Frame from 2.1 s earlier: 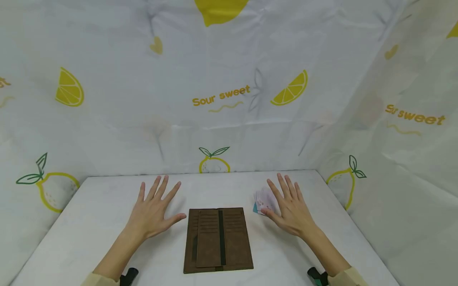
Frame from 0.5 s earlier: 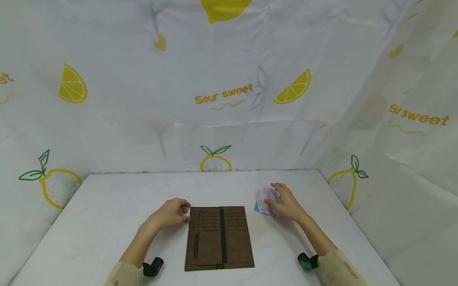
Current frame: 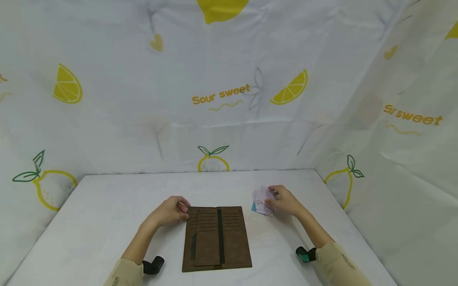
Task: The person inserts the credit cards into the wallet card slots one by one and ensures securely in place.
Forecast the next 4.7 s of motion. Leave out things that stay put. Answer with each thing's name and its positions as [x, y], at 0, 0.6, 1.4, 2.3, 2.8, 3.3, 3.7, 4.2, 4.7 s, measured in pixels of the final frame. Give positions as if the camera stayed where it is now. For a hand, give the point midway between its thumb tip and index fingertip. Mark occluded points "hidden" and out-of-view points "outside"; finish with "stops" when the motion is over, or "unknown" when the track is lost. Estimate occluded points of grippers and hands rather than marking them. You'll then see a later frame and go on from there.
pale pink floral card: [266, 198] [266, 198] [265, 198] [251, 193] [243, 199] [237, 208] [234, 214] [232, 217] [233, 218]
right hand: [273, 196] [270, 198] [273, 197] [261, 188] [254, 193] [248, 200] [244, 206] [241, 209] [242, 212]

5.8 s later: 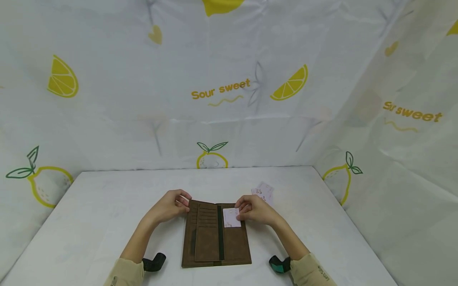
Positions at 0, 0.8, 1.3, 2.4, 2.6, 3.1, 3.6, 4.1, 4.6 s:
right hand: [242, 215] [243, 219] [243, 222] [243, 218] [249, 204] [269, 188] [273, 191] stops

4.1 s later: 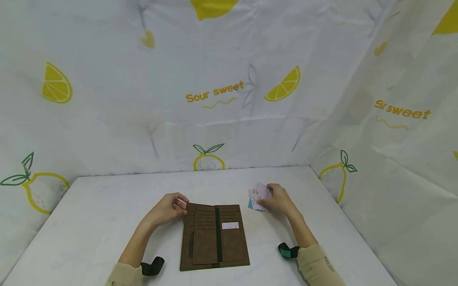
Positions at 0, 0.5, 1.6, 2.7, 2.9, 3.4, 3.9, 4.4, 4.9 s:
pale pink floral card: [261, 192] [261, 193] [250, 195] [228, 205] [225, 206] [216, 210] [214, 213] [209, 215] [206, 216]
right hand: [269, 194] [269, 194] [259, 187] [236, 196] [232, 197] [223, 201] [220, 203] [215, 206] [213, 207]

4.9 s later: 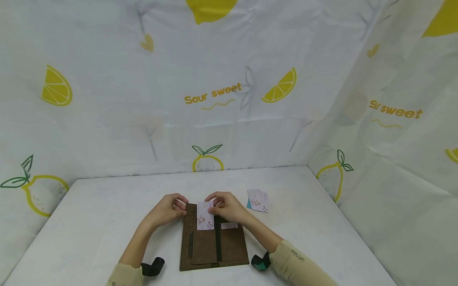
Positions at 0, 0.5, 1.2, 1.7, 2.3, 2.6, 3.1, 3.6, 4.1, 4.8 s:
pale pink floral card: [205, 215] [204, 216] [205, 217] [204, 220] [205, 223] [204, 223] stops
right hand: [212, 207] [209, 208] [211, 211] [213, 214] [212, 219] [212, 221] [212, 225] [212, 224] [218, 214] [244, 194]

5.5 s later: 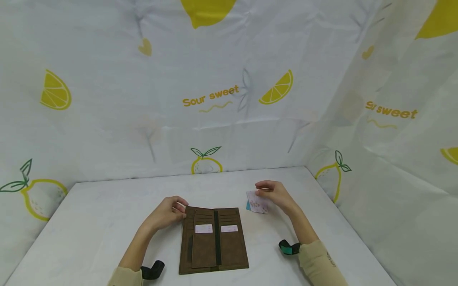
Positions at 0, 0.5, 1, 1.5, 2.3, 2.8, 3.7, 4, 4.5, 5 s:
pale pink floral card: [259, 203] [259, 203] [260, 203] [260, 203] [262, 202] [254, 198] [238, 202] [234, 206] [230, 208] [228, 212]
right hand: [261, 190] [266, 196] [267, 201] [269, 202] [274, 196] [266, 192] [250, 196] [245, 198] [241, 200] [238, 203]

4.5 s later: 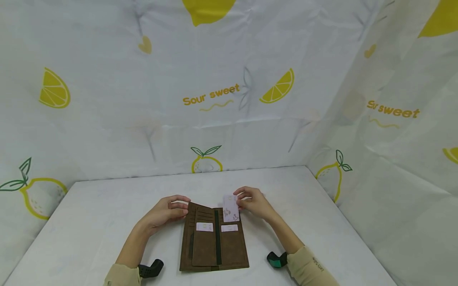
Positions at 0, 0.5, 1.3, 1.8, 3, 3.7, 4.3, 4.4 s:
pale pink floral card: [230, 208] [229, 211] [229, 213] [229, 214] [230, 218] [230, 220] stops
right hand: [241, 200] [239, 202] [239, 206] [241, 207] [240, 213] [239, 217] stops

